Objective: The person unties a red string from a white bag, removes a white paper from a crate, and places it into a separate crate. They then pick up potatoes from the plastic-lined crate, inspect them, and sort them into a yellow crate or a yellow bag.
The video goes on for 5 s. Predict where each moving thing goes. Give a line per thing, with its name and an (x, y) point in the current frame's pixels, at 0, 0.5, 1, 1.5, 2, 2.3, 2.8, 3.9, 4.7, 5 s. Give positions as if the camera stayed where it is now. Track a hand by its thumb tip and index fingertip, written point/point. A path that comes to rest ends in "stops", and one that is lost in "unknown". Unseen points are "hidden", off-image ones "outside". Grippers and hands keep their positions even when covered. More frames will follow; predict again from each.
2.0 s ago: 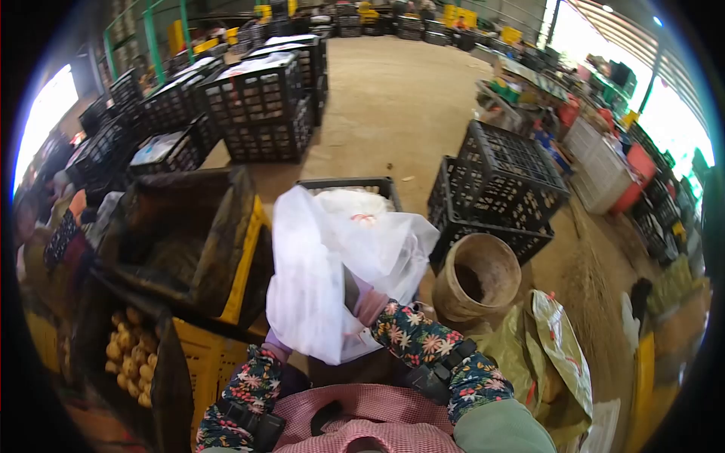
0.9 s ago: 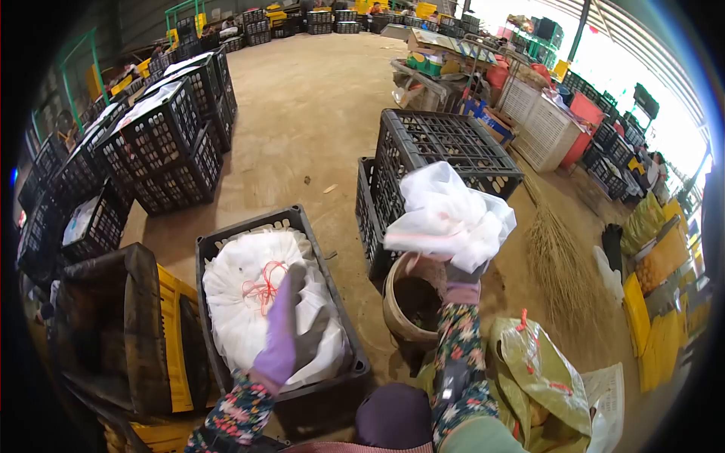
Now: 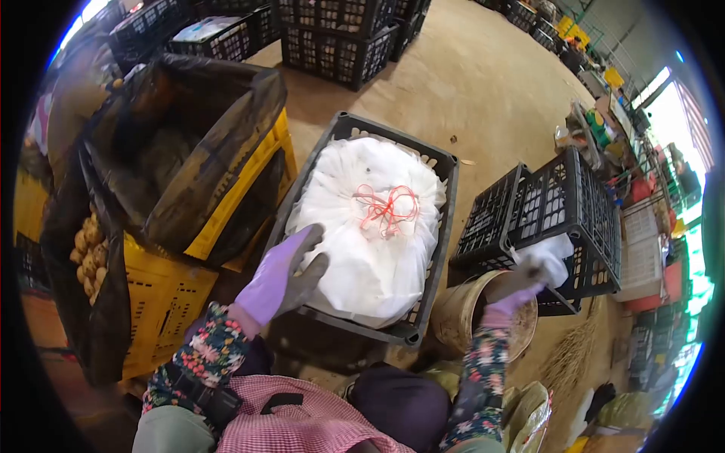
red string: (387, 208) (387, 208) (387, 208) (434, 186) (468, 172) (483, 162) (403, 185) (441, 200) (472, 193) (471, 164)
left hand: (321, 262)/(315, 229) (296, 262)/(294, 234) (356, 234)/(354, 216) (380, 203)/(373, 190) (402, 210)/(390, 196) (432, 208)/(425, 162) (402, 108)/(412, 126) (417, 119)/(420, 137) (419, 200)/(427, 159) (418, 169)/(427, 152)
right hand: (527, 254)/(535, 254) (563, 255)/(574, 252) (403, 226)/(406, 200) (481, 166)/(472, 166) (576, 138)/(569, 116) (569, 125)/(560, 105) (442, 179)/(447, 158) (558, 153)/(549, 145) (550, 121)/(550, 120) (547, 117)/(547, 120)

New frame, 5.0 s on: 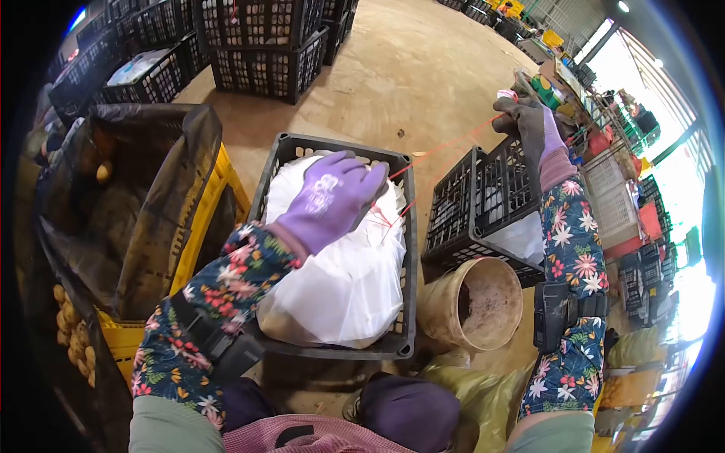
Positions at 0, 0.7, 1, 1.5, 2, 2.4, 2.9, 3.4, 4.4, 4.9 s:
red string: (425, 164) (423, 159) (433, 297) (368, 232) (368, 232) (368, 232) (368, 232) (368, 232) (360, 139) hidden
white drawstring liner bag: (340, 260) (340, 260) (332, 255) (322, 277) (330, 296) (323, 282) (324, 268) (324, 249) (330, 240) (330, 247)
left hand: (371, 189)/(378, 169) (410, 277)/(416, 253) (341, 280)/(343, 237) (322, 411)/(324, 378) (244, 347)/(245, 337) (225, 353)/(233, 347) (221, 333)/(233, 316) (292, 281)/(294, 268) (269, 160)/(285, 146) (288, 123)/(283, 134)
right hand: (499, 103)/(499, 105) (505, 65)/(489, 69) (571, 329)/(523, 337) (358, 324)/(350, 284) (423, 369)/(426, 356) (409, 370)/(416, 362) (429, 324)/(429, 317) (353, 260)/(359, 276) (405, 154)/(410, 140) (403, 136)/(393, 152)

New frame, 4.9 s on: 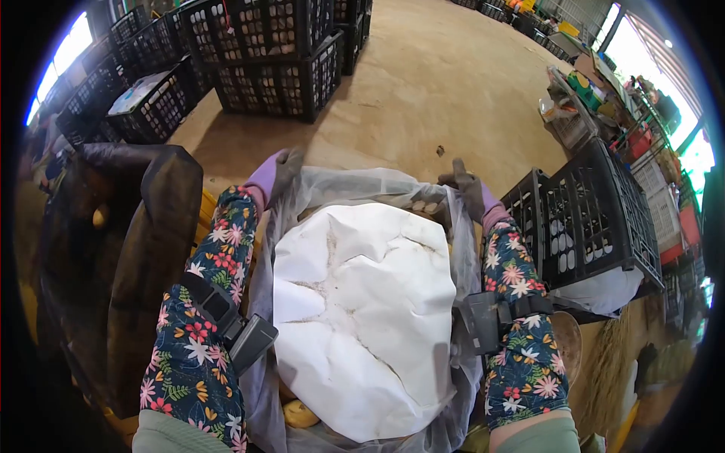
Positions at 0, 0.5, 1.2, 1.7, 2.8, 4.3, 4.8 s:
white paper sheet with blue printed side: (362, 319) (362, 319) (368, 290) hidden hidden hidden hidden
left hand: (298, 156)/(295, 168) (237, 272)/(243, 257) outside outside outside outside outside/(342, 418)
right hand: (453, 165)/(440, 184) (502, 275)/(506, 256) (337, 397)/(348, 366) unknown

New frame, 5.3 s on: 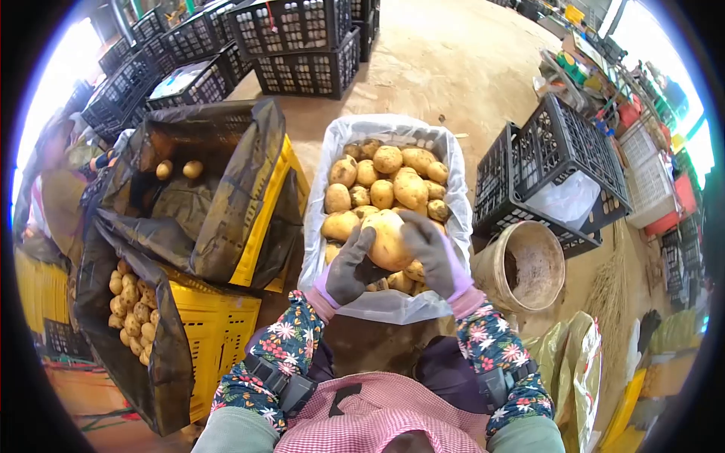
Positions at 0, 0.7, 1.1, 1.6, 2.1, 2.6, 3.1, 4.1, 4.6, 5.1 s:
large smooth oval potato: (387, 240) (387, 260) (387, 268) (376, 250) (286, 195) (238, 209) (202, 221) stops
long mud-spotted potato: (426, 260) (426, 260) (426, 260) (426, 260) (426, 260) (420, 256) (382, 242) (389, 233) (404, 240) (405, 230)
left hand: (362, 227)/(385, 223) (363, 228)/(402, 239) (368, 240)/(385, 246) (353, 233)/(380, 233) (259, 188)/(280, 179) (207, 210)/(204, 205) (390, 272)/(375, 221) (379, 255)/(377, 213) (392, 218)/(390, 217) (383, 221)/(388, 211)
right hand: (412, 227)/(402, 217) (409, 235)/(403, 220) (406, 235)/(397, 249) (389, 230)/(391, 218) (436, 226)/(435, 222) (417, 267)/(420, 239) (385, 253)/(390, 219) (389, 227)/(395, 213) (420, 230)/(419, 213) (425, 221)/(426, 207)

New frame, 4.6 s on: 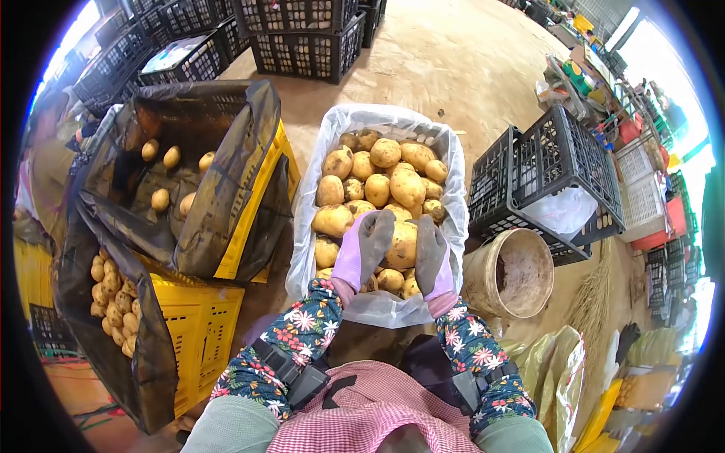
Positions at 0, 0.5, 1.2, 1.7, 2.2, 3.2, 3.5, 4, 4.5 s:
long mud-spotted potato: (401, 245) (404, 235) (387, 230) (397, 240) (389, 249) (388, 256) (383, 255) (385, 254) (371, 245)
left hand: (391, 221)/(388, 218) (383, 225)/(386, 212) (403, 250)/(390, 217) (412, 272)/(383, 216) (374, 245)/(389, 226) (361, 241)/(394, 229) (355, 225)/(390, 228) (355, 224)/(391, 228) (376, 257)/(365, 218)
right hand: (419, 236)/(419, 217) (426, 227)/(427, 212) (417, 223)/(419, 218) (415, 219)/(409, 210) (396, 222)/(403, 206) (409, 223)/(400, 214) (400, 225)/(395, 214) (401, 224)/(389, 221) (388, 240)/(386, 211)

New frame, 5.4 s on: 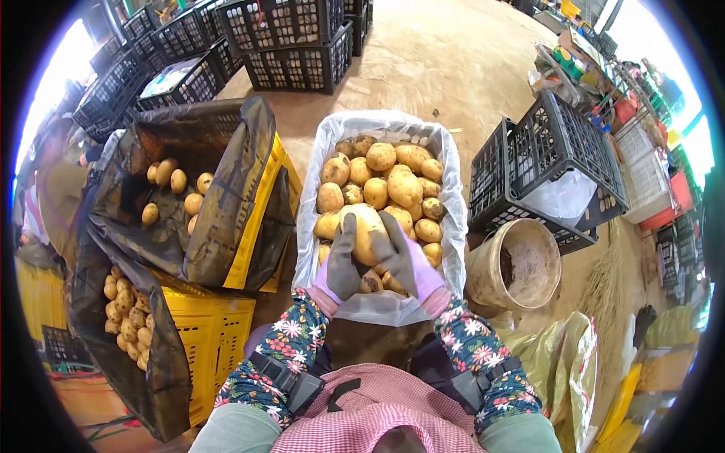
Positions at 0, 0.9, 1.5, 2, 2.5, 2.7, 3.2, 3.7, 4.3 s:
long mud-spotted potato: (364, 233) (374, 248) (260, 182) hidden hidden hidden hidden hidden hidden
large round speckled potato: hidden hidden (366, 243) (363, 243) (379, 226) (381, 233) (388, 236) (384, 226) (371, 245)
left hand: (345, 223)/(366, 216) (374, 251)/(367, 223) (266, 188)/(258, 162) (197, 197)/(208, 201) (320, 234)/(319, 212) (389, 252)/(351, 206) (385, 233)/(370, 211) (358, 236)/(357, 218) (335, 224)/(375, 219)
right hand: (377, 235)/(384, 218) (394, 224)/(389, 211) (402, 234)/(404, 227) (377, 250)/(356, 234) (409, 212)/(383, 213) (409, 235)/(392, 223) (404, 229)/(406, 224) (388, 244)/(407, 210) (407, 221)/(397, 206)

